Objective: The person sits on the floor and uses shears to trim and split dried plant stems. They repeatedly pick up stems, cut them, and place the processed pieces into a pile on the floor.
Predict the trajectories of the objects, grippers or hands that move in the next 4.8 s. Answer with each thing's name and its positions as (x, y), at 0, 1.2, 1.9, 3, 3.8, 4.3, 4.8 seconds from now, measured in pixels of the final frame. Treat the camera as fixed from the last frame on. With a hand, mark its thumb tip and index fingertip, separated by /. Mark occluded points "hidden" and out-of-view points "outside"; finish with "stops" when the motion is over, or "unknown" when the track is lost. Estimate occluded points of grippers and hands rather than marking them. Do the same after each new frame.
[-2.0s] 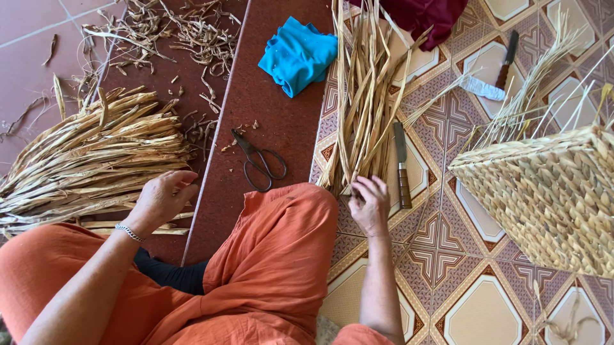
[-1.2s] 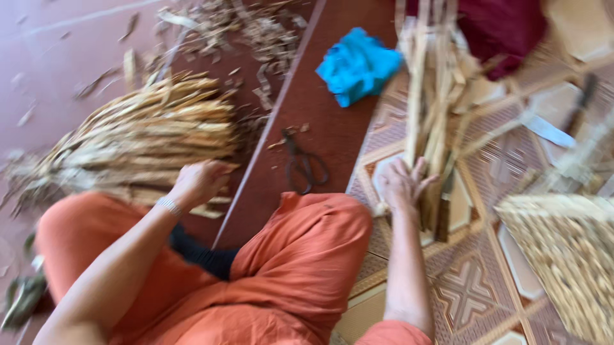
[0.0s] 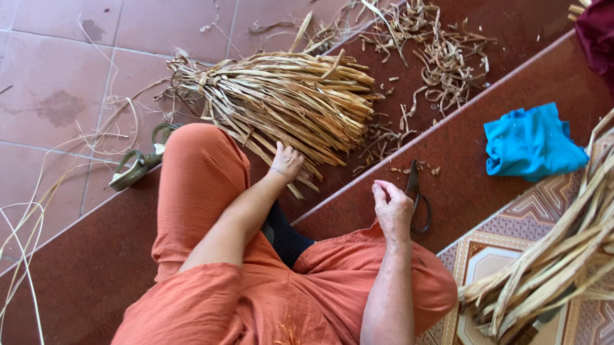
dried plant stem: (264, 155) (318, 173) (324, 164) (385, 203) hidden hidden (309, 217)
left hand: (302, 167)/(300, 158) (392, 188)/(393, 193) (402, 189)/(404, 179) (472, 209)/(456, 206) unknown
right hand: (376, 185)/(378, 180) (402, 198)/(400, 192) (415, 195)/(411, 185) (478, 205)/(468, 195) unknown

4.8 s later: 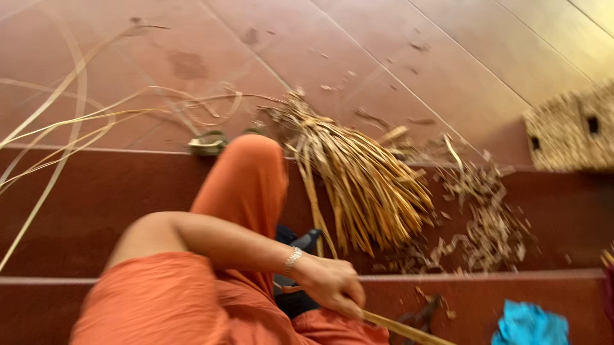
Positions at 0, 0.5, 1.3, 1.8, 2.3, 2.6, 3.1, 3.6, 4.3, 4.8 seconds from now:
black metal shears: (420, 318) (420, 318) (411, 328) (411, 315) (405, 317) (418, 326) (416, 341) stops
dried plant stem: (350, 309) (385, 220) (388, 226) (389, 234) (385, 234) (389, 238) (382, 265) (394, 287) (402, 297) (393, 307)
left hand: (357, 318)/(350, 318) (362, 221)/(367, 216) (376, 230)/(376, 227) (371, 250)/(371, 244) (362, 254)/(367, 251) (362, 238)/(374, 241) (355, 277)/(363, 258) (357, 299)/(350, 310) (327, 327)/(330, 332) (291, 329)/(286, 335)
right hand: outside/(573, 327) (560, 313)/(556, 315) (400, 335)/(417, 337) (417, 329)/(402, 292) (404, 314)/(391, 298) (407, 321)/(429, 327) (399, 304)/(394, 300) (385, 281)/(382, 283) (390, 290)/(388, 292) (413, 301)/(410, 296)

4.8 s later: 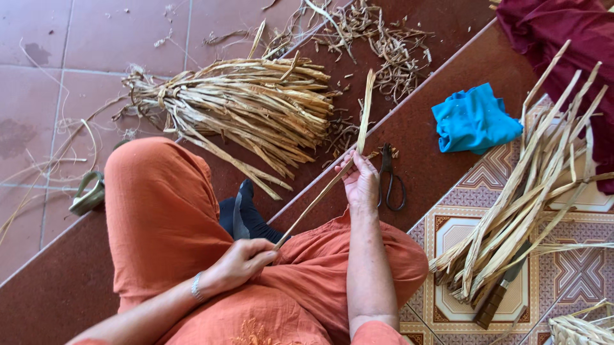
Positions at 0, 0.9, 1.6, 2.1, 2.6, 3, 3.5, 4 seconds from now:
dried plant stem: (342, 171) (360, 164) (542, 221) hidden hidden hidden hidden hidden
dried plant stem: (235, 158) (235, 158) (235, 158) (235, 158) (235, 158) (235, 158) (238, 155) (280, 192)
left hand: (275, 254)/(278, 261) (158, 116)/(149, 93) (231, 123)/(233, 114) (231, 134)/(235, 126) (275, 137)/(272, 133) (272, 173)/(275, 169) (285, 164)/(286, 157) (362, 174)/(360, 168)
right hand: (357, 153)/(353, 152) (456, 201)/(454, 199) (500, 270)/(504, 258) (481, 261)/(479, 246) (405, 169)/(399, 171) (383, 160)/(383, 162) (377, 160)/(376, 161) (379, 164)/(380, 156)

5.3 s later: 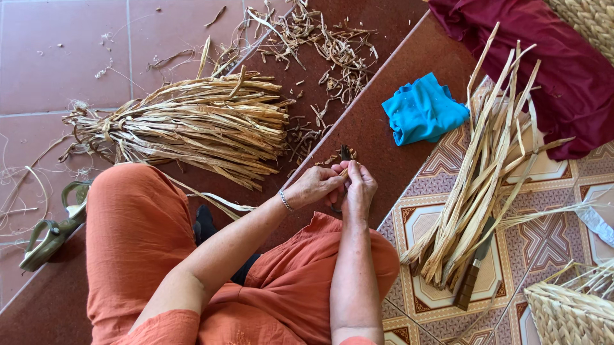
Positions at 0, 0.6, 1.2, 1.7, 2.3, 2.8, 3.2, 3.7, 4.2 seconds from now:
black metal shears: (344, 165) (344, 165) (344, 165) (344, 165) (344, 165) (347, 178) (349, 175) (333, 174) (320, 174)
dried plant stem: (251, 208) (263, 208) (306, 219) (329, 184) (327, 197) (303, 173) (277, 147) (280, 162) (283, 163)
left hand: (344, 178)/(338, 193) (337, 203)/(332, 215) (302, 226)/(300, 236) (326, 190)/(321, 206) (297, 223)/(297, 234) (259, 180)/(283, 175) (258, 136)/(265, 139) (267, 143)/(267, 146) (274, 156)/(272, 157)
right hand: (355, 162)/(346, 165) (387, 166)/(382, 166) (409, 168)/(400, 167) (343, 167)/(341, 171) (368, 160)/(366, 162) (344, 189)/(359, 179) (347, 187)/(359, 178) (336, 189)/(327, 159) (313, 178)/(315, 162)

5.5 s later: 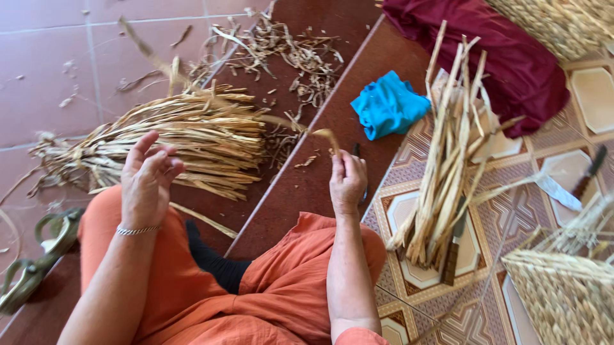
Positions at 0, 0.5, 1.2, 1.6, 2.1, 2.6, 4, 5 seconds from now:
dried plant stem: (251, 113) (468, 173) hidden hidden hidden hidden hidden hidden
dried plant stem: (192, 214) (192, 214) (192, 214) (128, 186) (140, 180) (190, 201) (199, 207) (200, 202)
left hand: (162, 151)/(158, 133) (237, 211)/(238, 206) (222, 222)/(227, 214) (220, 214)/(219, 210) (256, 173)/(254, 172) (289, 183)/(292, 174) (288, 181)/(290, 180) (299, 178)/(299, 187)
right hand: (338, 158)/(341, 155) (443, 228)/(451, 227) (385, 177)/(388, 175) (293, 173)/(295, 171) (288, 173)/(286, 168) (302, 172)/(295, 164) (294, 174)/(300, 174) (304, 167)/(292, 169)

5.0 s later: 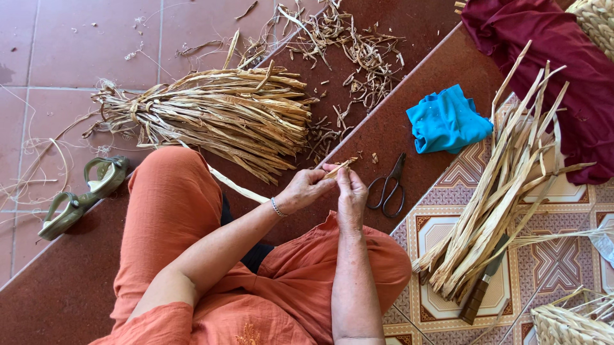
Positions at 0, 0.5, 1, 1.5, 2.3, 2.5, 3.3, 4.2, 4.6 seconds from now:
dried plant stem: (259, 198) (299, 215) (334, 221) (325, 220) (355, 182) (357, 179) (346, 185) (332, 160) (334, 170)
left hand: (336, 180)/(333, 188) (356, 206)/(348, 217) (330, 226)/(326, 234) (301, 230)/(298, 239) (318, 210)/(313, 222) (304, 218)/(300, 231) (262, 250)/(259, 266) (267, 145)/(279, 143) (281, 133)/(287, 130)
right hand: (344, 170)/(331, 169) (395, 170)/(383, 169) (423, 175)/(413, 173) (460, 183)/(447, 178) (378, 162)/(374, 164) (375, 160)/(370, 164) (377, 157)/(372, 161) (382, 191)/(399, 185) (387, 179)/(406, 177)

